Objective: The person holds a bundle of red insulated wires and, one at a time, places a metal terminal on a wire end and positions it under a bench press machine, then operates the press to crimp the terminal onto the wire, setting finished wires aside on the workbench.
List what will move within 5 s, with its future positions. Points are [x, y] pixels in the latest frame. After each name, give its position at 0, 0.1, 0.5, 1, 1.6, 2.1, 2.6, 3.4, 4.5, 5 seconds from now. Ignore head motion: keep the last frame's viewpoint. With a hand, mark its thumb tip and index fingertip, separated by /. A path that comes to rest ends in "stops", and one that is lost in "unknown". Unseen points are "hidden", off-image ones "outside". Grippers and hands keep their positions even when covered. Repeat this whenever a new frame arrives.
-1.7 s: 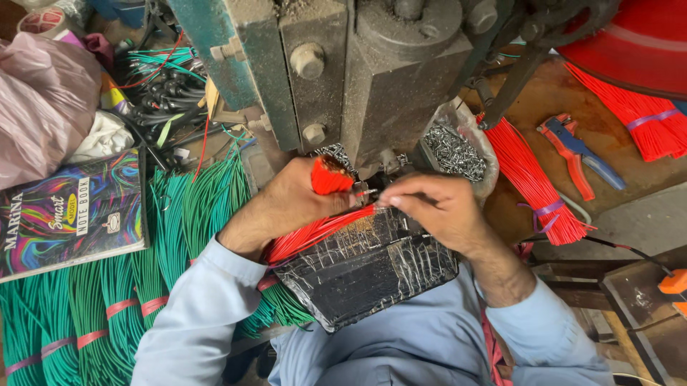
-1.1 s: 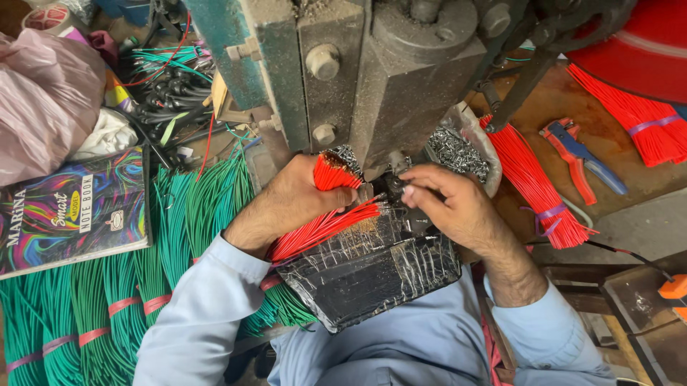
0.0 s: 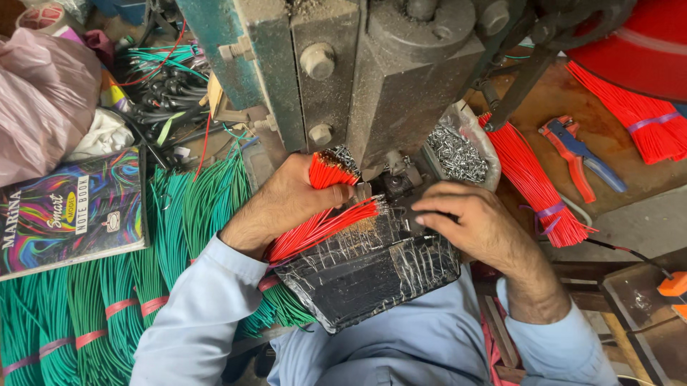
right hand: [423, 221]/[420, 209] [421, 223]/[421, 214] [398, 179]/[394, 178] [378, 184]/[377, 181] [411, 227]/[411, 214] [395, 183]/[386, 178] [386, 176]/[382, 170] [376, 183]/[373, 179] [383, 180]/[379, 177] [377, 183]/[379, 182]

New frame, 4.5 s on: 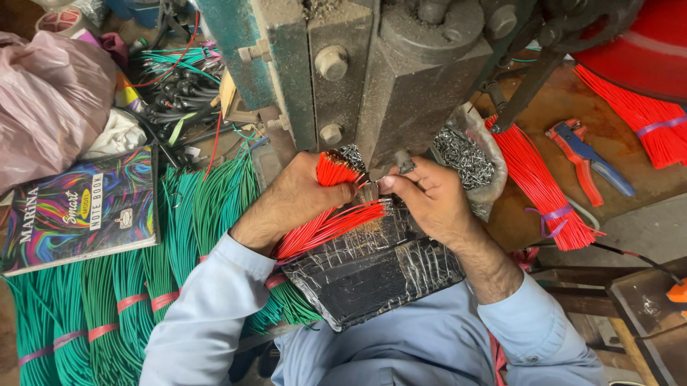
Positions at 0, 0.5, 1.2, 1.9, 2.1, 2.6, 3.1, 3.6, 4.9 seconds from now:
right hand: [389, 182]/[385, 178] [383, 184]/[385, 183] [404, 239]/[404, 232] [386, 185]/[383, 181] [384, 185]/[382, 182] [386, 193]/[380, 184] [385, 252]/[390, 243] [414, 201]/[405, 197] [432, 242]/[426, 230]

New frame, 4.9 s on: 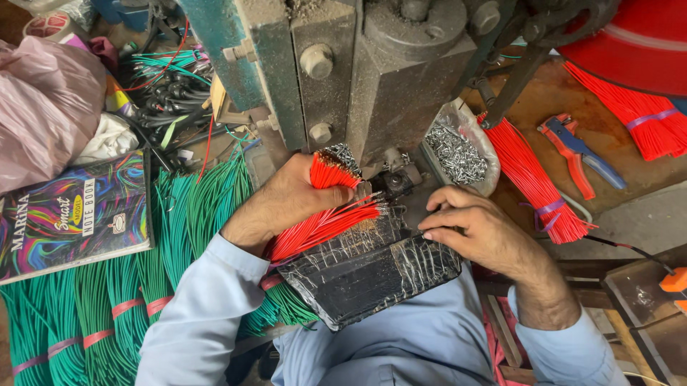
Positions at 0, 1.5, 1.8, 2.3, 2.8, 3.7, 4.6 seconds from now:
right hand: [428, 238]/[422, 227] [377, 185]/[374, 179] [441, 161]/[436, 151] [472, 152]/[469, 143] [420, 230]/[415, 224] [414, 198]/[405, 191] [375, 183]/[371, 178]

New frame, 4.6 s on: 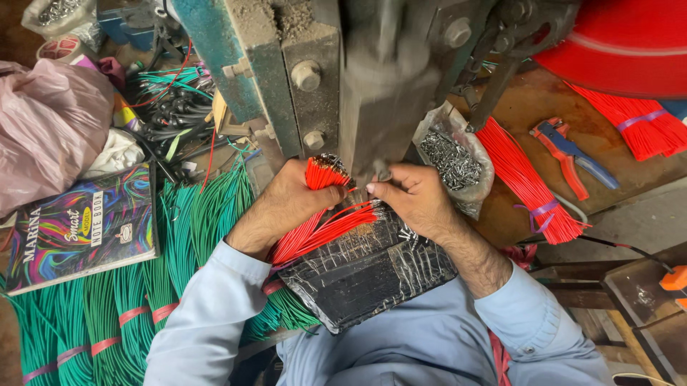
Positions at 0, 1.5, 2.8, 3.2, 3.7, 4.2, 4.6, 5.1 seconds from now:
left hand: [340, 193]/[344, 190] [343, 196]/[349, 192] [350, 201]/[353, 195] [346, 200]/[350, 199] [343, 197]/[347, 195] [354, 206]/[352, 198] [350, 202]/[351, 196] [343, 197]/[349, 195]
right hand: [374, 189]/[369, 184] [375, 187]/[372, 184] [410, 220]/[409, 215] [396, 187]/[387, 180] [374, 186]/[372, 184] [394, 209]/[388, 203] [408, 212]/[406, 205] [384, 187]/[379, 182]

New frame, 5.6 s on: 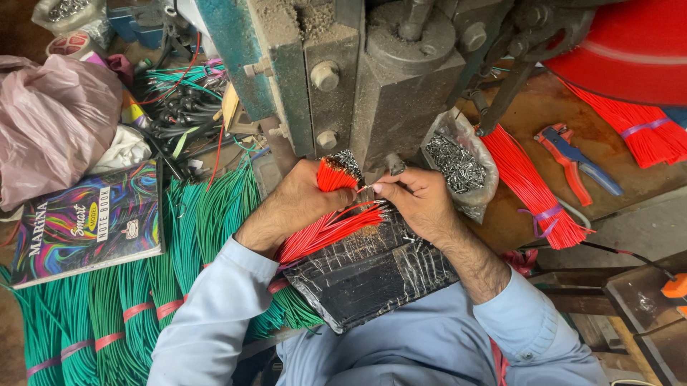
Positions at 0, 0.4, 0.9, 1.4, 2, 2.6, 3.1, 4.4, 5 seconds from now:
right hand: [378, 189]/[378, 185] [378, 190]/[375, 185] [404, 230]/[404, 223] [404, 229]/[405, 220] [387, 189]/[381, 182] [378, 186]/[375, 185] [422, 214]/[414, 206] [378, 188]/[376, 185] [380, 196]/[374, 189]

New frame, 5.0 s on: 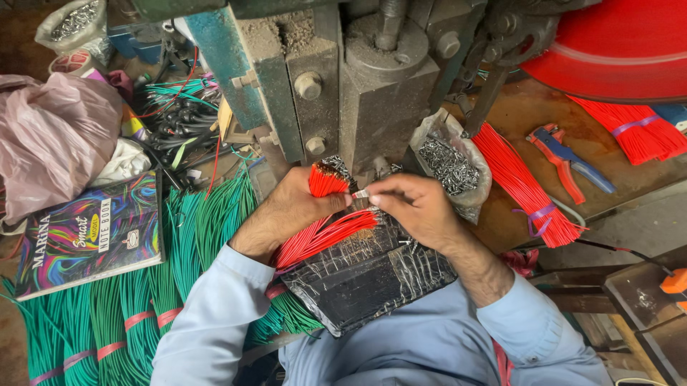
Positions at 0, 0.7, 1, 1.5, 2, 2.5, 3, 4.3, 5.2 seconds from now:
right hand: [375, 200]/[370, 193] [413, 224]/[411, 218] [406, 189]/[397, 186] [374, 191]/[372, 187] [371, 192]/[370, 189] [406, 241]/[405, 233] [407, 242]/[409, 237] [379, 194]/[375, 189] [376, 192]/[373, 187]

